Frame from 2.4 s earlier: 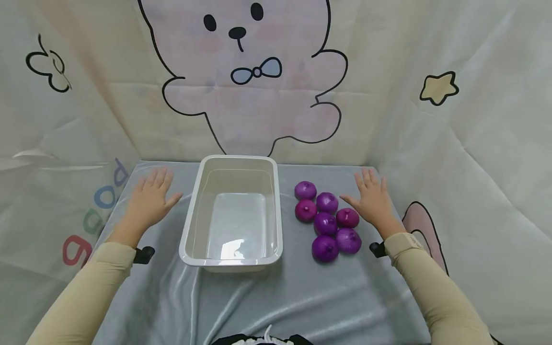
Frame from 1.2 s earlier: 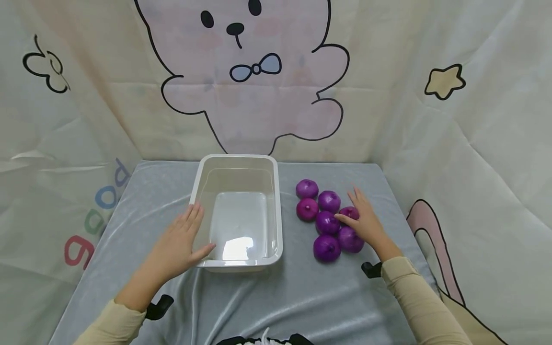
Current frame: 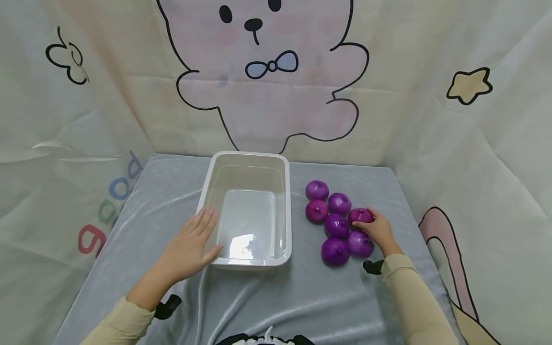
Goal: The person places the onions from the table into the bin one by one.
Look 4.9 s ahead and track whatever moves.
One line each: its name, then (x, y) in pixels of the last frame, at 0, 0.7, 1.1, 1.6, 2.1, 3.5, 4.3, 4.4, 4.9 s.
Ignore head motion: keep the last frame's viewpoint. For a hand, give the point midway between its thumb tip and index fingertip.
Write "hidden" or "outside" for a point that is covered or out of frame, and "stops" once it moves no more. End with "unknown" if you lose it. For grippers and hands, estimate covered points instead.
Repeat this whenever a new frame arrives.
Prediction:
magenta onion: (361, 217) (330, 177) (290, 160) (247, 159) (235, 176) (231, 190) stops
right hand: (366, 215) (335, 174) (293, 158) (251, 156) (238, 176) (233, 190) (264, 159) (275, 160) (328, 175)

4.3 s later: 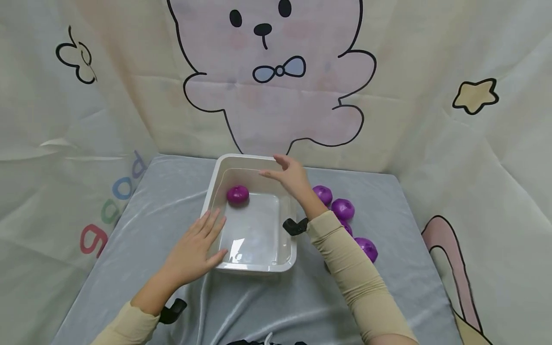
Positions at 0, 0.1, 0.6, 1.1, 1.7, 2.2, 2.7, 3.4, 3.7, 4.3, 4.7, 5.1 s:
purple onion: (342, 210) (342, 210) (342, 210) (342, 210) (342, 210) (343, 209) (343, 206) (309, 163) (282, 157) (246, 171) (254, 189) (258, 194)
right hand: (270, 163) (282, 164) (334, 181) (354, 194) (355, 201) (351, 205) (351, 203) (318, 159) (289, 152) (251, 169) (256, 185) (259, 193)

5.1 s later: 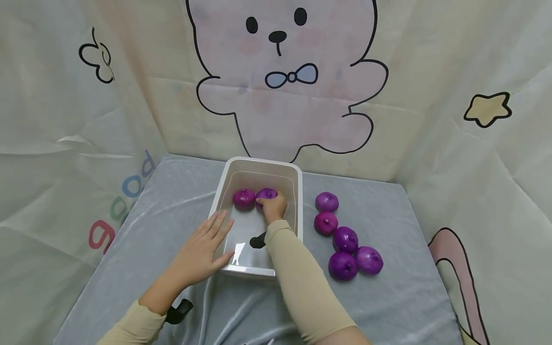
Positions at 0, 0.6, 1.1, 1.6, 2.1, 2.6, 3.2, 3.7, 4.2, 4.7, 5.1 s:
light purple onion: (327, 202) (327, 202) (327, 202) (327, 202) (327, 202) (327, 201) (330, 180) (294, 158) (250, 173) (241, 198) (241, 209)
right hand: (267, 196) (269, 192) (285, 158) (341, 174) (339, 189) (334, 198) (336, 178) (298, 156) (254, 170) (243, 197) (242, 208)

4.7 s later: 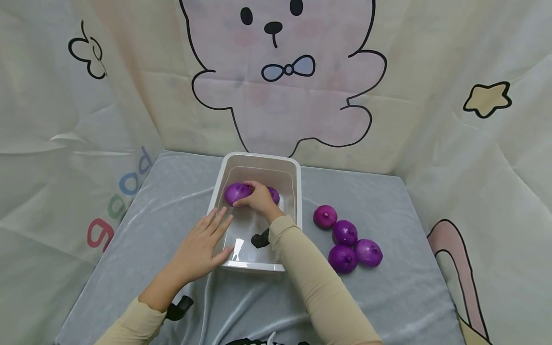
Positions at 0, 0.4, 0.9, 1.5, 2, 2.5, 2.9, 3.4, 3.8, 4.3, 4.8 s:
light purple onion: (239, 195) (240, 205) (239, 213) (239, 216) stops
magenta onion: (324, 217) (324, 217) (324, 217) (324, 217) (324, 217) (324, 217) (324, 217) (324, 217) (327, 217) (326, 202) (314, 158)
right hand: (242, 193) (241, 204) (242, 212) (241, 214) (247, 187) (314, 171) (333, 199) (334, 211) (331, 215) (331, 199) (319, 155)

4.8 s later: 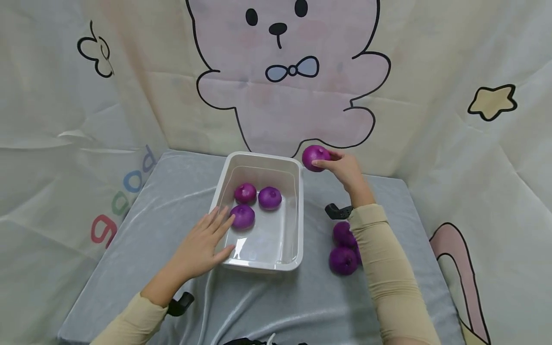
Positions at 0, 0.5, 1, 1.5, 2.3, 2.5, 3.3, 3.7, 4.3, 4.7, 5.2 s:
magenta onion: (316, 158) (259, 168) (244, 190) (242, 197) stops
dark purple onion: (343, 234) (343, 234) (343, 234) (343, 234) (343, 234) (343, 234) (343, 234) (349, 233) (345, 214) (326, 181) (277, 171)
right hand: (322, 156) (263, 165) (245, 188) (244, 196) (282, 166) (306, 172) (360, 221) (355, 229) (349, 213) (330, 180) (279, 168)

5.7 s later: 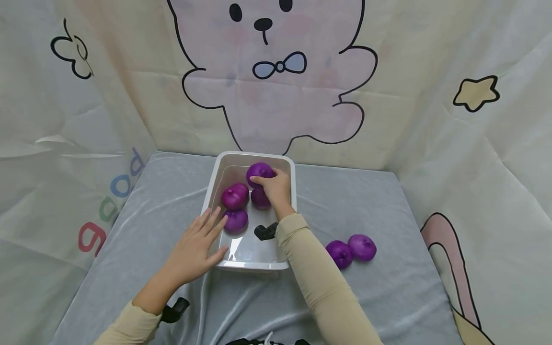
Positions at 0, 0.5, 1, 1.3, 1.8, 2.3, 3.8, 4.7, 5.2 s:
light purple onion: (362, 247) (362, 247) (362, 247) (362, 247) (362, 247) (362, 247) (335, 198) (257, 187) (254, 201)
right hand: (263, 172) (257, 179) (255, 180) (262, 164) (334, 180) (376, 218) (343, 198) (260, 184) (260, 198)

